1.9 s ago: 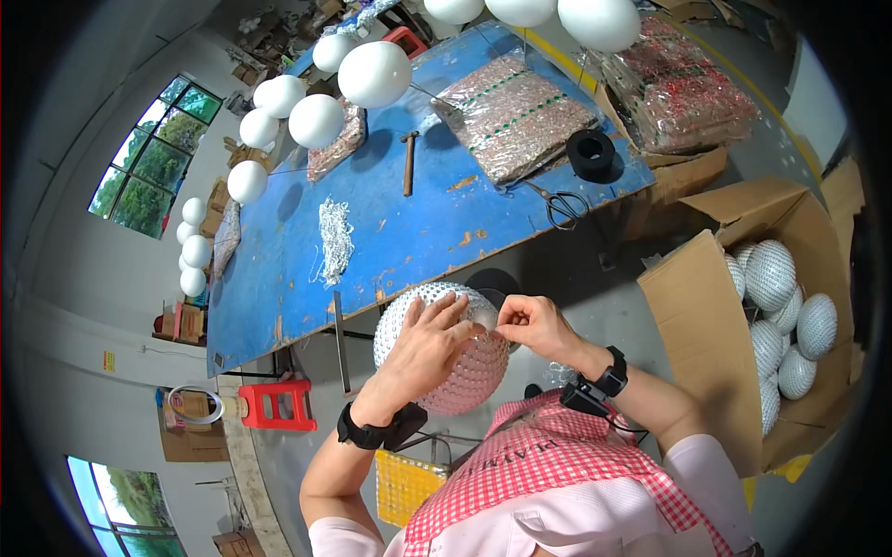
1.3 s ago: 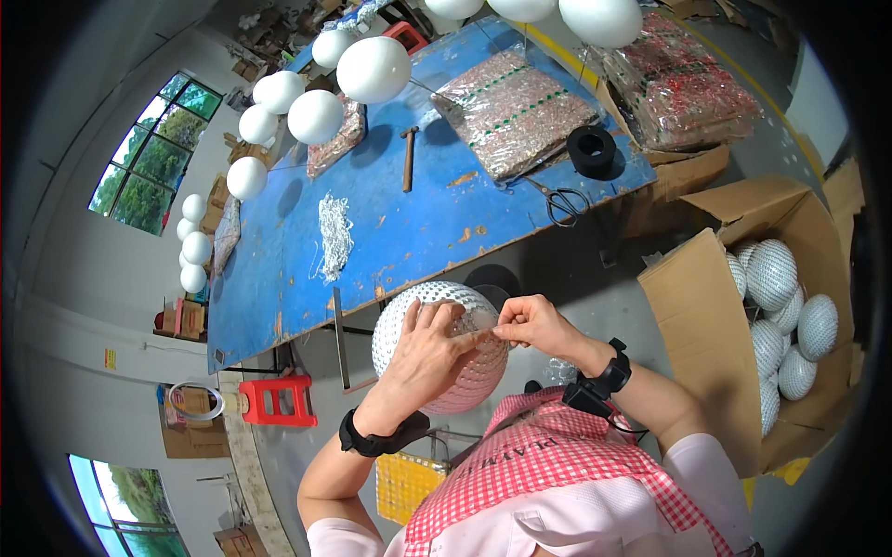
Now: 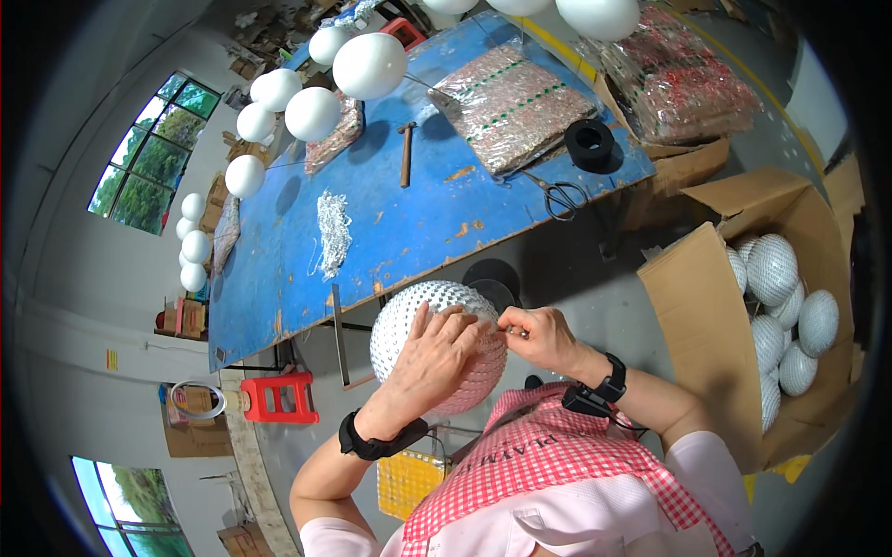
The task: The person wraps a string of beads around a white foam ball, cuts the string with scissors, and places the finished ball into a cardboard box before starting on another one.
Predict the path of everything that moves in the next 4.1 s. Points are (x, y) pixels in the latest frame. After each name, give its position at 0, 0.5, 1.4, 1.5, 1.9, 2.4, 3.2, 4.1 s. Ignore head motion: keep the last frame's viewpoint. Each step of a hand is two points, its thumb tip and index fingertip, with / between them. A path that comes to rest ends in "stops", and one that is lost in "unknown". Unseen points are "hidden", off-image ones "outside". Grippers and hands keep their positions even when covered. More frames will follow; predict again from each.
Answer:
bead-covered foam ball on a stick: (439, 347) (429, 349) (420, 356) (421, 355) (418, 357) (419, 354) (418, 350) (423, 346)
string of silver beads: (503, 330) (487, 339) (482, 347) (483, 348) (479, 342) (483, 338) (472, 330) (484, 328)
left hand: (465, 354)/(486, 327) (469, 366)/(480, 334) (464, 363)/(470, 329) (463, 368)/(472, 337) (452, 362)/(467, 344) (458, 372)/(461, 326) (443, 354)/(440, 323) (454, 348)/(467, 319)
right hand: (503, 334)/(504, 327) (497, 344)/(497, 339) (495, 360)/(486, 352) (496, 361)/(490, 353) (483, 347)/(482, 350) (483, 339)/(488, 337) (475, 330)/(479, 326) (483, 330)/(490, 333)

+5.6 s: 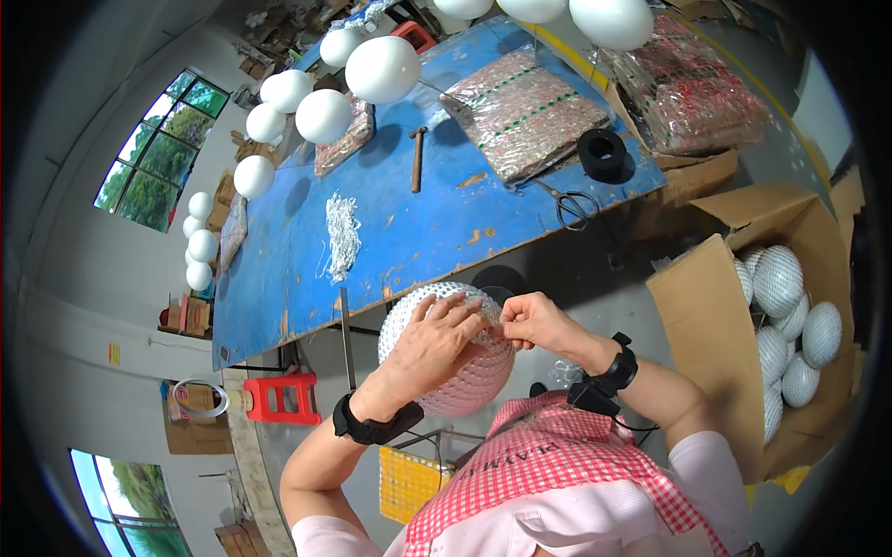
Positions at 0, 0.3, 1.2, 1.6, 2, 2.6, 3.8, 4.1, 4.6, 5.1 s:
black-handled scissors: (567, 203) (567, 203) (567, 203) (567, 203) (567, 203) (561, 197) (582, 335) (562, 342) stops
string of silver beads: (499, 330) (498, 329) (511, 334) (506, 331) (502, 324) (534, 302) (533, 307) (535, 306) (531, 314) (525, 312)
left hand: (474, 346)/(490, 323) (473, 343)/(487, 323) (487, 344)/(507, 336) (481, 334)/(497, 324) (497, 346)/(506, 323) (494, 324)/(490, 318) stops
right hand: (500, 331)/(506, 335) (502, 331)/(505, 333) (515, 338)/(517, 336) (513, 337)/(516, 330) (512, 329)/(514, 319) (567, 211)/(569, 204) (604, 349)/(586, 315) (586, 359)/(571, 331) (579, 362)/(566, 333) (577, 364)/(569, 335)

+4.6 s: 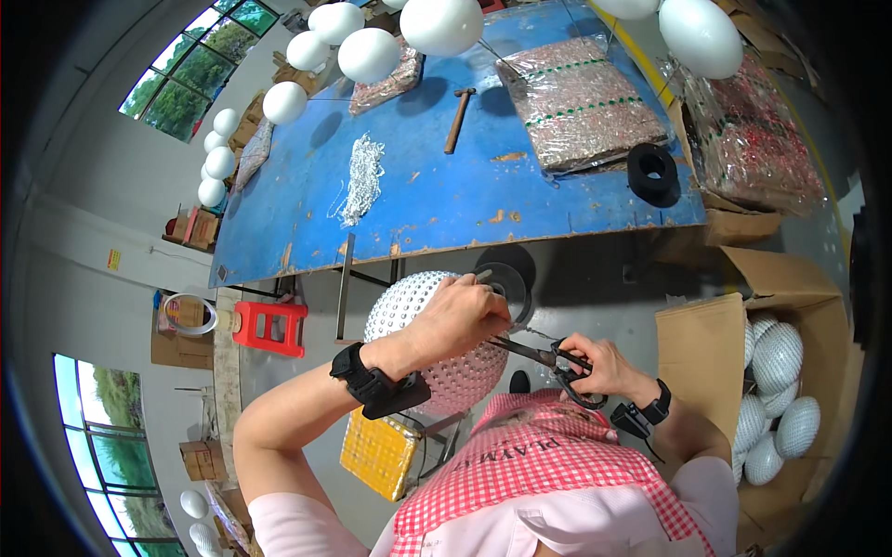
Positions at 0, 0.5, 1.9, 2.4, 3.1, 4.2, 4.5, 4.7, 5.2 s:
black-handled scissors: (553, 362) (554, 363) (579, 213) stops
string of silver beads: (538, 331) (533, 327) (306, 319) (281, 347) hidden hidden hidden hidden hidden
left hand: (502, 329)/(501, 322) (501, 327)/(501, 321) (284, 318)/(291, 320) (215, 357)/(221, 350) (373, 395)/(371, 394) (438, 389)/(449, 348) (456, 381)/(477, 355) (461, 379)/(484, 353) (471, 377)/(494, 343)
right hand: (570, 386)/(566, 353) (567, 388)/(568, 356) (591, 231)/(593, 221) (540, 289)/(543, 277) (508, 357)/(515, 329) (502, 357)/(508, 350) (499, 353)/(507, 345) stops

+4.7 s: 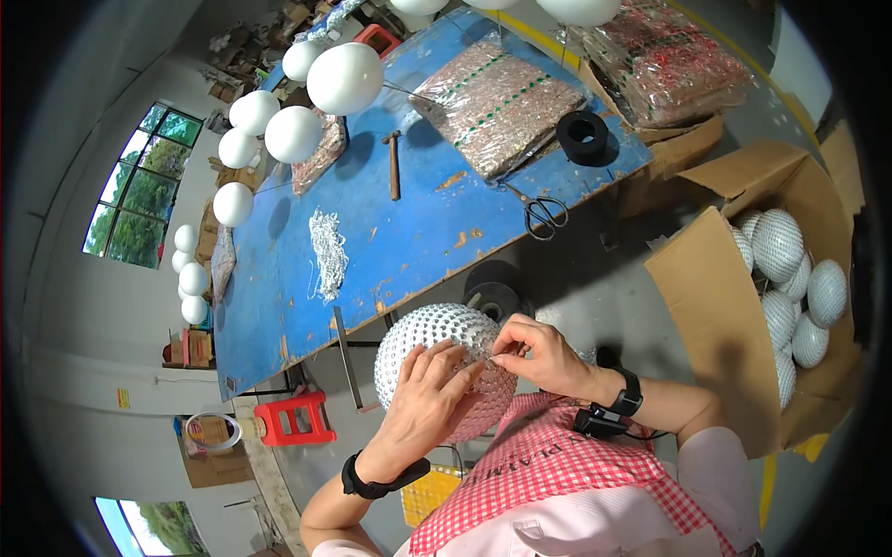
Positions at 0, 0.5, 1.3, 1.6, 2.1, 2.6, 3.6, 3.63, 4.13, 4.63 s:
bead-covered foam ball on a stick: (446, 373) (447, 372) (453, 367) (452, 369) (453, 370) (454, 370) (460, 361) (460, 361) (440, 340) (627, 221)
left hand: (473, 397)/(483, 364) (481, 392)/(489, 351) (489, 385)/(499, 339) (489, 392)/(497, 344) (490, 390)/(498, 340) (493, 387)/(492, 336) (410, 385)/(416, 374) (411, 385)/(418, 373) (363, 388)/(370, 371) (524, 350)/(537, 337)
right hand: (499, 359)/(502, 351) (502, 354)/(502, 348) (510, 341)/(509, 335) (509, 343)/(509, 336) (502, 343)/(505, 336) (502, 342)/(505, 338) (497, 335)/(518, 338) (502, 334)/(520, 339) (525, 360)/(518, 343) (653, 349)/(645, 342)

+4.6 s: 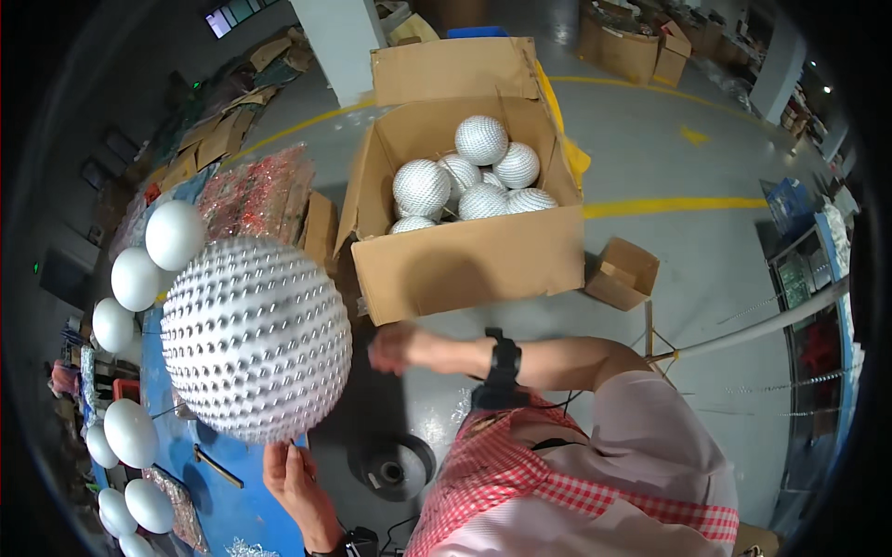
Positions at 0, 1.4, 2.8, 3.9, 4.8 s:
bead-covered foam ball on a stick: (256, 338) (500, 151) hidden hidden hidden
plain white foam ball on a stick: (176, 234) (176, 234) (176, 234) (168, 232) (172, 165)
left hand: (293, 445)/(293, 433) (337, 322)/(340, 325) (295, 492)/(290, 486) (244, 353)/(236, 344) (240, 354)/(232, 345)
right hand: (372, 352)/(371, 356) (440, 189)/(441, 188) (225, 292)/(229, 293) (200, 286)/(206, 292) (181, 223)/(186, 231)

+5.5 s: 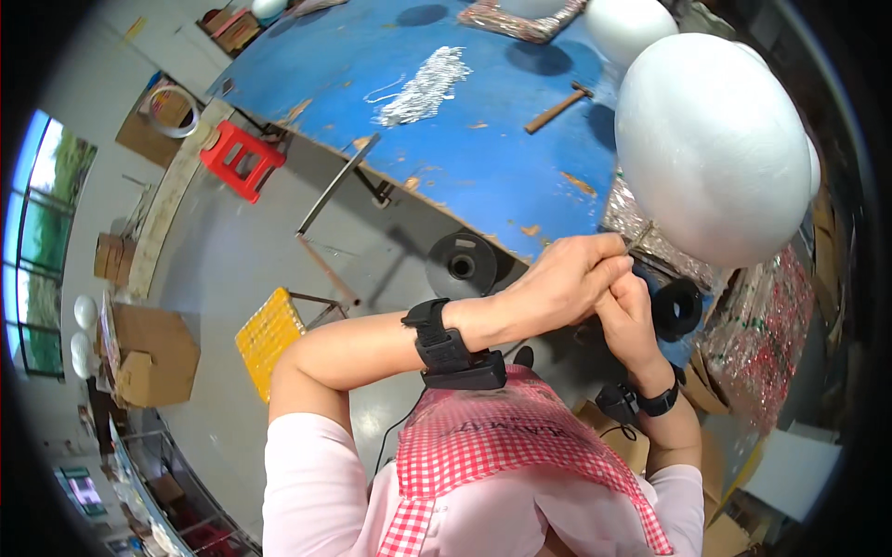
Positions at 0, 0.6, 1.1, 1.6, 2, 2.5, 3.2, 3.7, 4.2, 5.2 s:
plain white foam ball on a stick: (714, 150) (98, 234) (149, 269) (194, 309) (173, 284) (173, 229) (120, 202) (91, 243) (223, 468) (327, 339)
string of silver beads: hidden hidden (333, 326) (329, 277) (290, 239) (306, 286) (317, 318) (355, 366) (384, 432) (427, 381)
left hand: (628, 267)/(616, 278) (208, 236)/(225, 240) (215, 322)/(223, 323) (236, 371)/(243, 370) (237, 346)/(248, 343) (273, 276)/(292, 288) (245, 235)/(266, 248) (233, 261)/(254, 272) (355, 432)/(381, 449) (413, 350)/(428, 357)
right hand: (588, 284)/(578, 292) (377, 316)/(380, 314) (347, 257)/(350, 261) (310, 239)/(309, 240) (304, 234)/(313, 239) (331, 270)/(331, 275) (413, 412)/(407, 399) (501, 476)/(501, 465) (403, 457)/(413, 428) (412, 411)/(410, 402)

